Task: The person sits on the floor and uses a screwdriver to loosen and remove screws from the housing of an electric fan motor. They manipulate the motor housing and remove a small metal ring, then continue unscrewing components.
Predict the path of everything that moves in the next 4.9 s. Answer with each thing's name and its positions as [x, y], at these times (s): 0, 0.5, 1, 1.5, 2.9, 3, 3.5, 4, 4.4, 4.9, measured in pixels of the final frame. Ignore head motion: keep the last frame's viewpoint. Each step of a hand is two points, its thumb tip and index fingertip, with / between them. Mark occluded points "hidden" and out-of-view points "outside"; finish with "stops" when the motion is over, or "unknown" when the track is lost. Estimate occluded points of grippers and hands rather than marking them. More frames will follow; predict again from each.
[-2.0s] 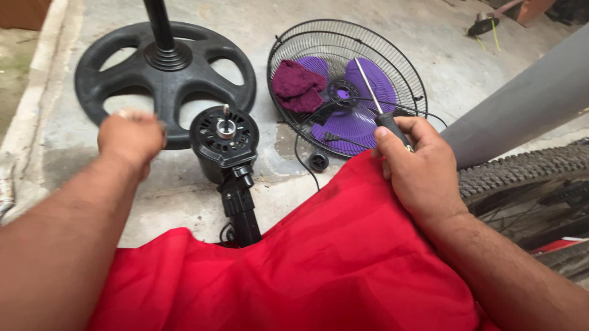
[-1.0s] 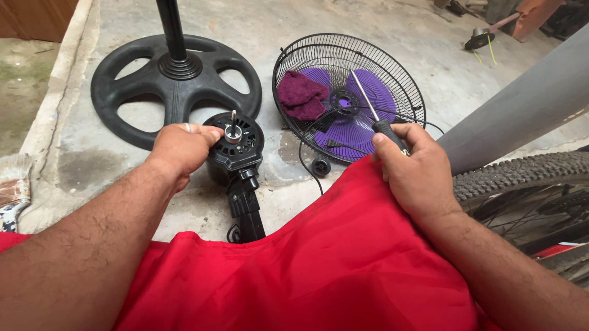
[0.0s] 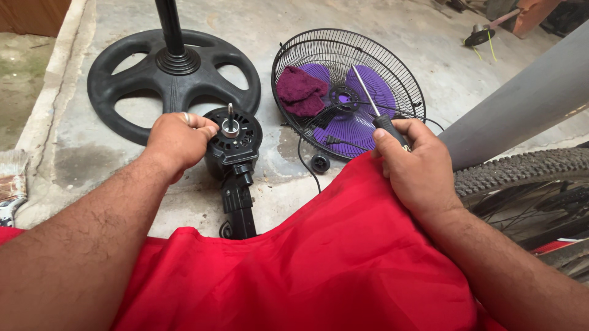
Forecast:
black-handled screwdriver: [379, 118] [380, 116] [347, 97] [254, 106] [245, 112] stops
right hand: [378, 133]/[379, 132] [378, 131]/[379, 130] [370, 114]/[364, 97] [269, 100]/[256, 82] [261, 108]/[244, 90] stops

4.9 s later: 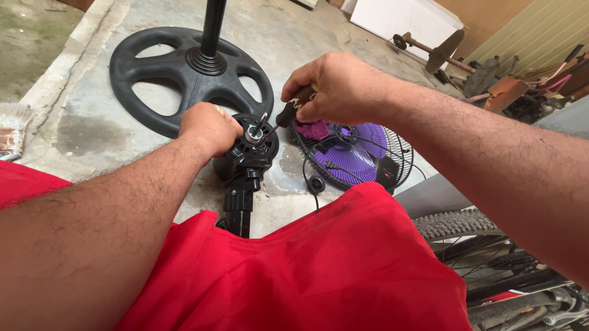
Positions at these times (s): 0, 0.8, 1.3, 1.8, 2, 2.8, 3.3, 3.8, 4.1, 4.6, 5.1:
black-handled screwdriver: [284, 118] [282, 121] [284, 121] [276, 102] [273, 104] [270, 107] [271, 108] [272, 109] [271, 109] [262, 108] [267, 107]
left hand: [238, 128]/[233, 136] [239, 131]/[236, 137] [236, 129]/[236, 133] [239, 128]/[238, 131] [239, 129]/[237, 131] [238, 131]/[237, 133] [237, 132]/[237, 133] [238, 133]/[236, 134] [236, 133]/[238, 134] [232, 141]/[238, 139] [232, 138]/[235, 138]
right hand: [303, 116]/[287, 99] [298, 128]/[283, 107] [288, 125]/[291, 108] [289, 106]/[284, 88] [288, 109]/[281, 91] [284, 115]/[276, 95] [286, 116]/[277, 97] [286, 117]/[277, 98] [284, 115]/[276, 98] [278, 113]/[264, 97] [280, 111]/[269, 97]

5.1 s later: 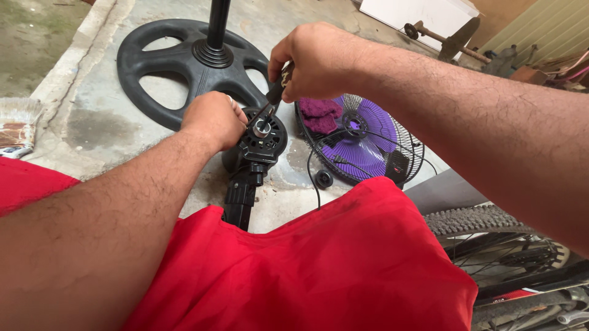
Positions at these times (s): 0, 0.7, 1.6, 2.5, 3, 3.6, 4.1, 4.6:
black-handled screwdriver: [274, 95] [271, 92] [272, 93] [272, 86] [279, 72] [303, 66] stops
left hand: [239, 127]/[242, 127] [243, 132]/[240, 126] [240, 130]/[242, 124] [252, 128]/[244, 126] [249, 113]/[244, 104] [257, 104]/[254, 97] [257, 105]/[258, 93] [256, 107]/[261, 87]
right hand: [287, 99]/[277, 84] [287, 96]/[277, 78] [270, 75]/[283, 82] [276, 78]/[282, 74] [287, 60]/[292, 54] [316, 54]/[319, 49] stops

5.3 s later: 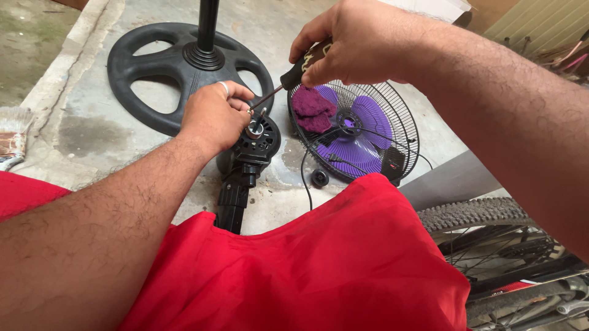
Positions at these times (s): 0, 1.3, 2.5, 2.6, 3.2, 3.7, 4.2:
black-handled screwdriver: [289, 80] [261, 88] [258, 88] stops
left hand: [246, 118]/[251, 101] [237, 124]/[248, 108] [238, 130]/[237, 124] [238, 130]/[237, 125] [227, 127]/[236, 122] stops
right hand: [306, 80]/[298, 61] [266, 82]/[263, 69] [266, 85]/[260, 70] [267, 85]/[260, 72] [261, 80]/[255, 65] stops

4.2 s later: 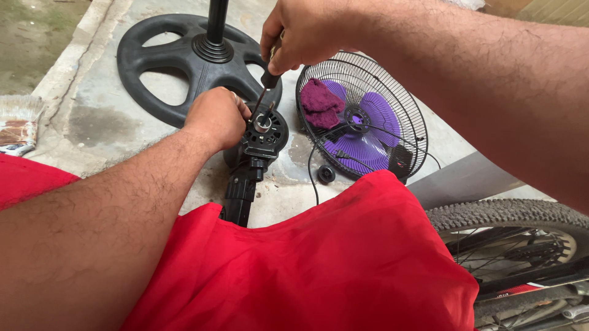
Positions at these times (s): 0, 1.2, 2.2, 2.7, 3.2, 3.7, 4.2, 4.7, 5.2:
left hand: [234, 123]/[246, 120] [252, 126]/[247, 120] [249, 127]/[248, 122] [250, 125]/[248, 121] stops
right hand: [274, 73]/[268, 61] [274, 79]/[273, 56] [266, 80]/[260, 50] [259, 75]/[260, 44] [269, 77]/[246, 50] [263, 69]/[268, 48] [267, 78]/[241, 40] [269, 69]/[272, 53] [263, 70]/[256, 30]

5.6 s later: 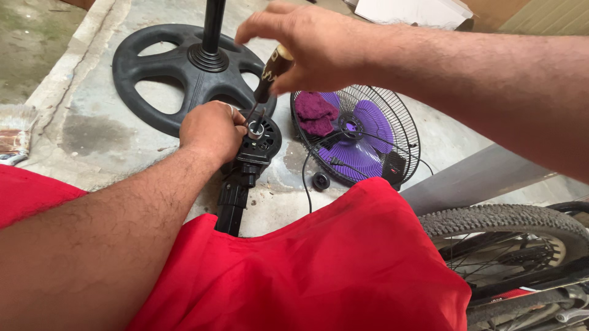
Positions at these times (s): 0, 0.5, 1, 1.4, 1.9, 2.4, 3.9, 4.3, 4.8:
black-handled screwdriver: [262, 91] [256, 93] [258, 100] [255, 94] [259, 97] [258, 96] [256, 96] [257, 93] [430, 62]
left hand: [245, 130]/[244, 128] [245, 134]/[243, 117] [246, 142]/[243, 129] [247, 136]/[244, 129] [246, 137]/[244, 129] [248, 137]/[244, 127] [247, 136]/[243, 127] [247, 136]/[243, 128] [262, 145]/[197, 129]
right hand: [261, 89]/[241, 45] [261, 82]/[255, 61] [259, 94]/[278, 75] [259, 85]/[262, 63] [260, 87]/[283, 69] [259, 93]/[270, 66] [265, 99]/[252, 72] [248, 85]/[272, 75] [467, 80]/[437, 64]

